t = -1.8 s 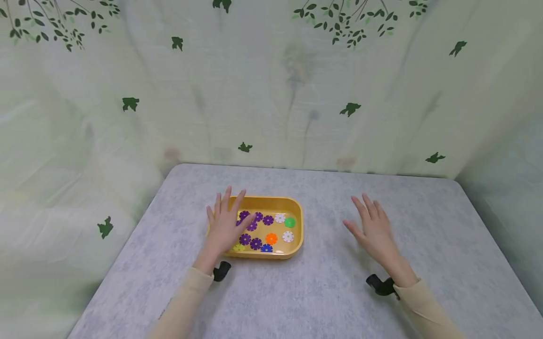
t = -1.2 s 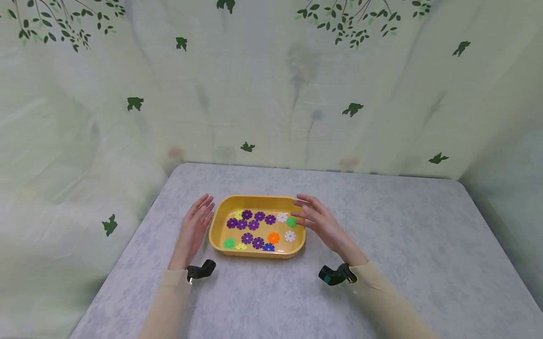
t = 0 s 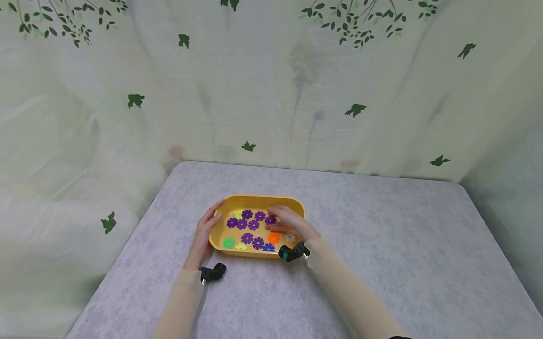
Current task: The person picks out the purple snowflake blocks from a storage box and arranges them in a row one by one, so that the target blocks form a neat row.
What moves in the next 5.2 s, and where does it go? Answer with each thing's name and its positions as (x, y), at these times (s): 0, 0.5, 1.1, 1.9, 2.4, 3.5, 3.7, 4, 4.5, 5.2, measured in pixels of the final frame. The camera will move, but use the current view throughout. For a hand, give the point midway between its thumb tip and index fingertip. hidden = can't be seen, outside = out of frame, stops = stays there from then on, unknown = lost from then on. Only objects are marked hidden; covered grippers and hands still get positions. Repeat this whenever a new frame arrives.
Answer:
purple snowflake block: (271, 219) (269, 224) (278, 215) (318, 226) (317, 233) stops
purple snowflake block: (258, 243) (258, 243) (258, 243) (258, 243) (258, 243) (258, 243) (258, 243) (258, 243) (259, 242) (278, 221)
right hand: (262, 209) (260, 222) (272, 209) (313, 222) (312, 226) (251, 228) (246, 232) (245, 235) (249, 240) (271, 216)

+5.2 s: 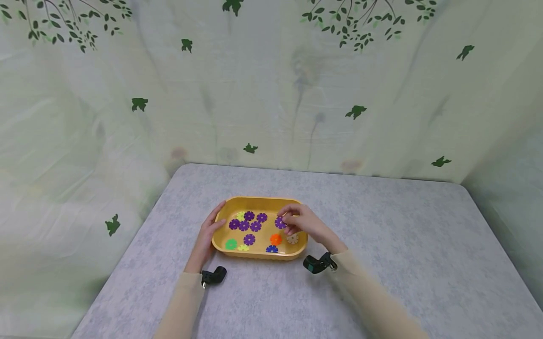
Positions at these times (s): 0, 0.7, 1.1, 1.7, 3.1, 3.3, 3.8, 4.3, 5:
purple snowflake block: (280, 222) (330, 225) (335, 234) stops
purple snowflake block: (249, 239) (249, 239) (249, 239) (249, 239) (250, 240) (251, 240) (268, 223) (315, 220) (350, 235)
right hand: (273, 217) (324, 221) (328, 230) (311, 211) (240, 237) (242, 238) (261, 219) (309, 215) (343, 230)

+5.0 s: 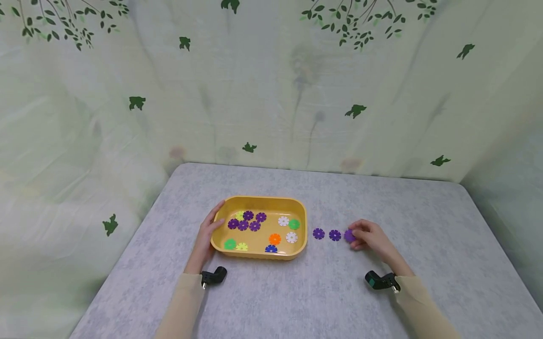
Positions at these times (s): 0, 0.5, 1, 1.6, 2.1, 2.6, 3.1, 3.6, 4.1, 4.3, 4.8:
purple snowflake block: (260, 217) (260, 217) (260, 217) (260, 217) (262, 220) (263, 227) (267, 223) (283, 215) (324, 218) (342, 224) (367, 237)
right hand: (342, 230) (340, 223) (293, 209) (256, 210) (252, 215) (253, 225) (257, 219) (274, 210) (316, 212) (335, 219) (360, 231)

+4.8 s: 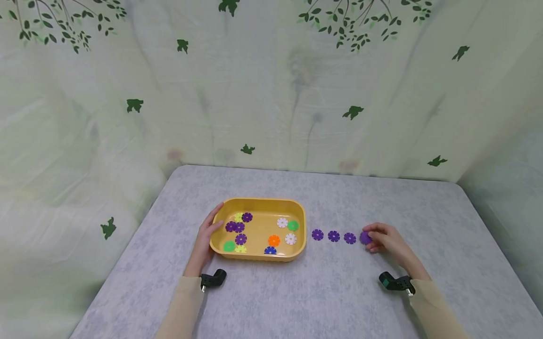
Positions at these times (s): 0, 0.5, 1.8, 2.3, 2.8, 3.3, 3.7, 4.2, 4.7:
purple snowflake block: (241, 239) (241, 239) (241, 239) (241, 239) (245, 239) (262, 224) (296, 214) (343, 224) (379, 239)
right hand: (358, 232) (353, 225) (236, 228) (231, 235) (236, 237) (253, 219) (288, 210) (336, 219) (371, 232)

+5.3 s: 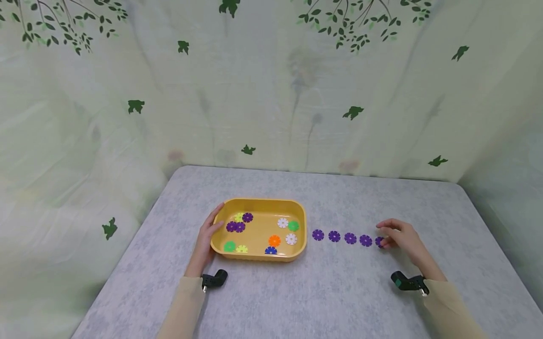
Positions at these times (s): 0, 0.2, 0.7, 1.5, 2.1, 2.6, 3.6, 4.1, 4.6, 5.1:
purple snowflake block: (248, 218) (248, 218) (248, 218) (248, 218) (248, 224) (253, 224) (329, 211) (377, 225) (395, 240) (398, 244)
right hand: (369, 226) (357, 219) (292, 210) (241, 212) (238, 218) (244, 222) (317, 207) (367, 220) (385, 233) (386, 239)

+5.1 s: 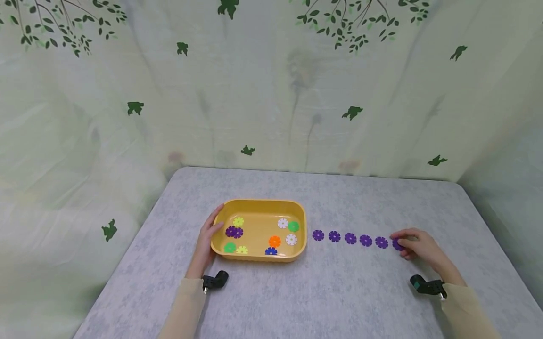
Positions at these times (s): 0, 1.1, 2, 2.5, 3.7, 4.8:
purple snowflake block: (238, 233) (238, 233) (238, 233) (244, 234) (261, 220) (361, 222)
right hand: (386, 239) (276, 207) (229, 223) (234, 227) (252, 216) (353, 217)

